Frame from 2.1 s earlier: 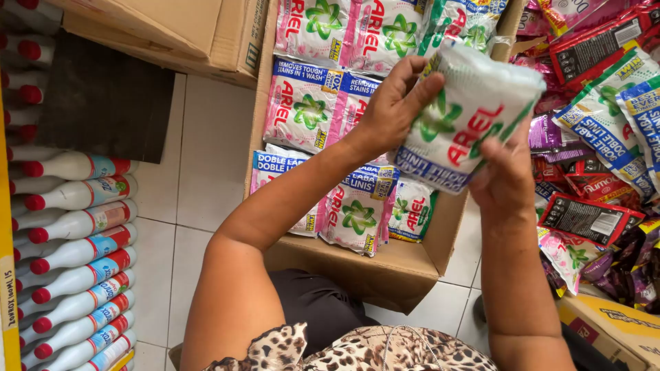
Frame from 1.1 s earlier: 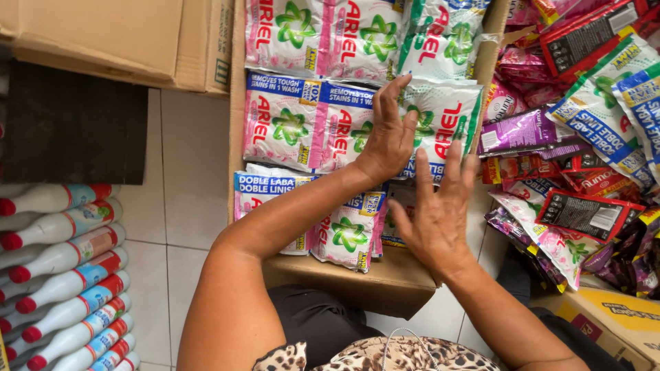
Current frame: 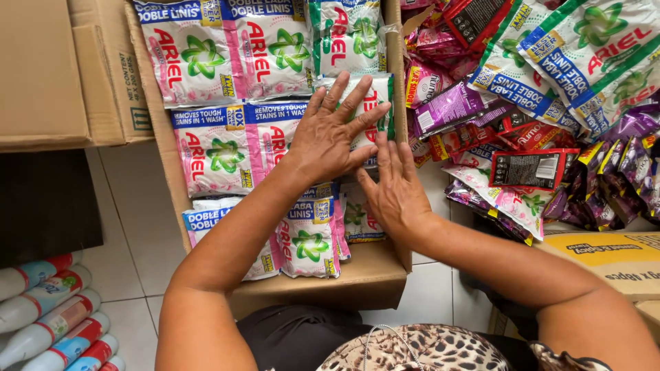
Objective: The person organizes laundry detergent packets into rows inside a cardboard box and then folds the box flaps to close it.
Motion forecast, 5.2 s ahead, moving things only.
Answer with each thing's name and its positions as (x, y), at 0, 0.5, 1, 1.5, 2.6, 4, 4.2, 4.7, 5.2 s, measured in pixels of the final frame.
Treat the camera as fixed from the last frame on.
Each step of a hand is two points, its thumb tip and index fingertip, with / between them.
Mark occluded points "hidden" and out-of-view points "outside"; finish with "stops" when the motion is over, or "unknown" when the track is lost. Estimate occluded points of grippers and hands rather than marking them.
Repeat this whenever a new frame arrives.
green Ariel detergent sachet bundle: (366, 113) (360, 134) (363, 130) stops
green Ariel detergent sachet strip: (572, 64) (572, 64) (589, 57) (624, 64) (592, 108) (323, 162) (307, 157) (281, 148) (291, 148)
left hand: (376, 150)/(387, 105) (377, 141)/(379, 98) (558, 146)/(557, 109) (598, 159)/(605, 89) (491, 107)/(488, 93) (252, 201)/(254, 164) (245, 189)/(237, 152) (200, 173)/(197, 136) (183, 155)/(214, 141)
right hand: (368, 199)/(361, 158) (480, 166)/(467, 130) (658, 60)/outside outside/(653, 80) (523, 166)/(525, 104) (283, 191)/(276, 166) (320, 164)/(293, 105) (303, 135)/(303, 121) (251, 158)/(247, 129)

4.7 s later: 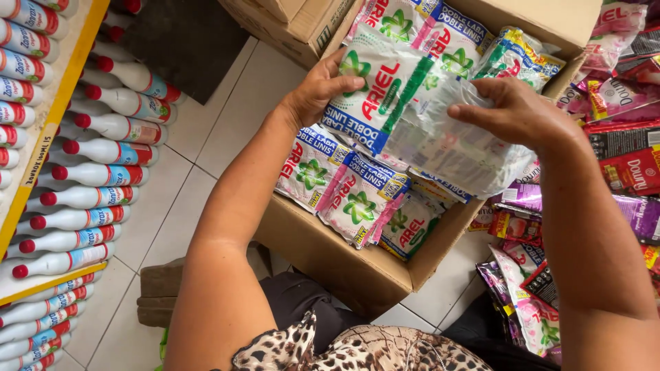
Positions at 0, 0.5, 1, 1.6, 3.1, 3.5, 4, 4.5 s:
green Ariel detergent sachet strip: (423, 113) (425, 120) (404, 114) (422, 111) (429, 117) (424, 134) (429, 136) (424, 117)
left hand: (360, 84)/(373, 58) (349, 64)/(376, 72) (297, 80)/(362, 75) (347, 122)/(358, 95) (361, 95)/(414, 109) (369, 121)/(404, 126) (356, 130)/(368, 107) (341, 106)/(347, 70)
right hand: (452, 115)/(450, 107) (412, 99)/(415, 79) (387, 36)/(381, 27) (414, 98)/(410, 86) (444, 130)/(401, 107) (396, 163)/(406, 142) (501, 152)/(507, 116) (517, 138)/(536, 126)

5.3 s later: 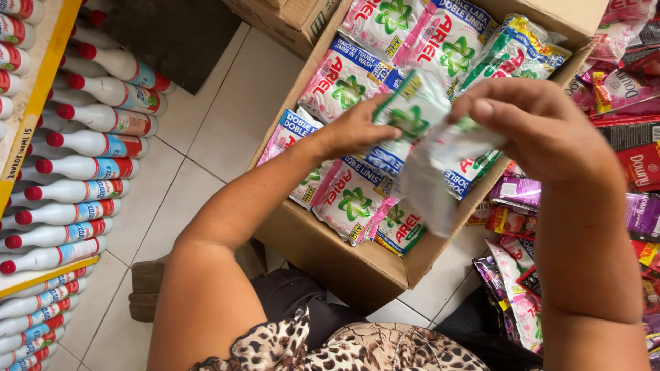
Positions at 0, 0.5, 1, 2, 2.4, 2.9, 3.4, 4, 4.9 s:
green Ariel detergent sachet strip: (428, 144) (421, 128) (411, 133) (443, 162) (432, 147) (429, 149) (477, 181) (452, 210) (416, 218)
left hand: (399, 134)/(411, 101) (406, 157)/(430, 131) (408, 154)/(422, 137) (403, 135)/(418, 128) (394, 119)/(402, 106) (379, 108)/(386, 109) (455, 219)/(462, 145) (433, 203)/(440, 181) (400, 240)/(398, 170)
right hand: (478, 113)/(463, 121) (475, 77)/(457, 63) (431, 113)/(424, 65) (487, 176)/(457, 152) (483, 167)/(439, 136) (451, 164)/(460, 118) (500, 216)/(490, 151) (464, 186)/(456, 167) (416, 200)/(432, 184)

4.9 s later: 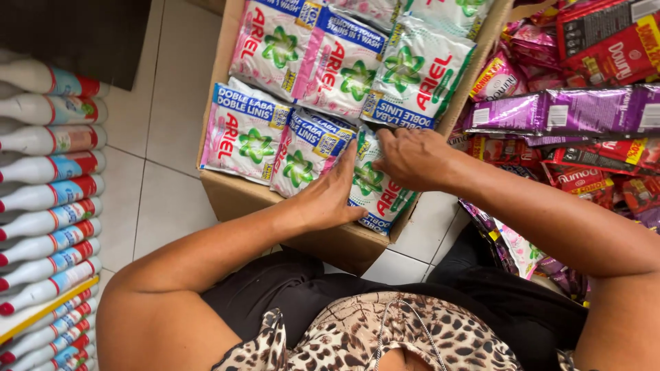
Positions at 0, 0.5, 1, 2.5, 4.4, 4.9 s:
green Ariel detergent sachet strip: (379, 185) (374, 185) (370, 175) (375, 182) (387, 159) (387, 159)
left hand: (366, 212)/(349, 139) (367, 213)/(377, 196) (376, 200)/(385, 189) (388, 187)/(398, 164) outside outside
right hand: (376, 167)/(391, 145) (396, 176)/(389, 144) (383, 169)/(380, 147) (417, 125)/(418, 118) unknown

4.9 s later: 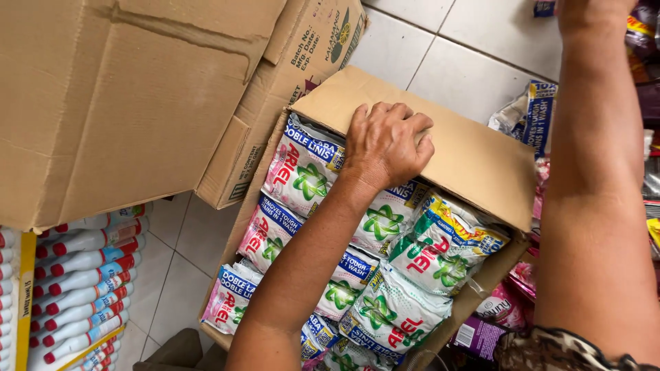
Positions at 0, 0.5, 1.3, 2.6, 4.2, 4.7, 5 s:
pink Ariel detergent sachet strip: (528, 118) (528, 118) (645, 262) outside outside outside outside
left hand: (428, 137)/(426, 125) (418, 136)/(419, 125) (427, 184)/(426, 172) outside outside outside outside

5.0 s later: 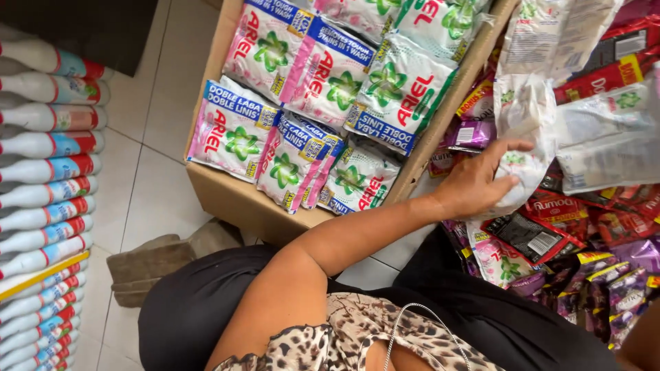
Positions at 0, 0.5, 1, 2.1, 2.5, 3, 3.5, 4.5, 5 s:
pink Ariel detergent sachet strip: (531, 98) (524, 109) (569, 176) (387, 96) (361, 88) (370, 121) (361, 98) (356, 69) (402, 35)
left hand: (510, 182)/(522, 144) (498, 119)/(513, 95) (492, 156)/(525, 141) outside (309, 53)/(352, 60) (344, 175)/(358, 160) (327, 125)/(343, 114) (309, 78)/(293, 25) (320, 80)/(324, 30)

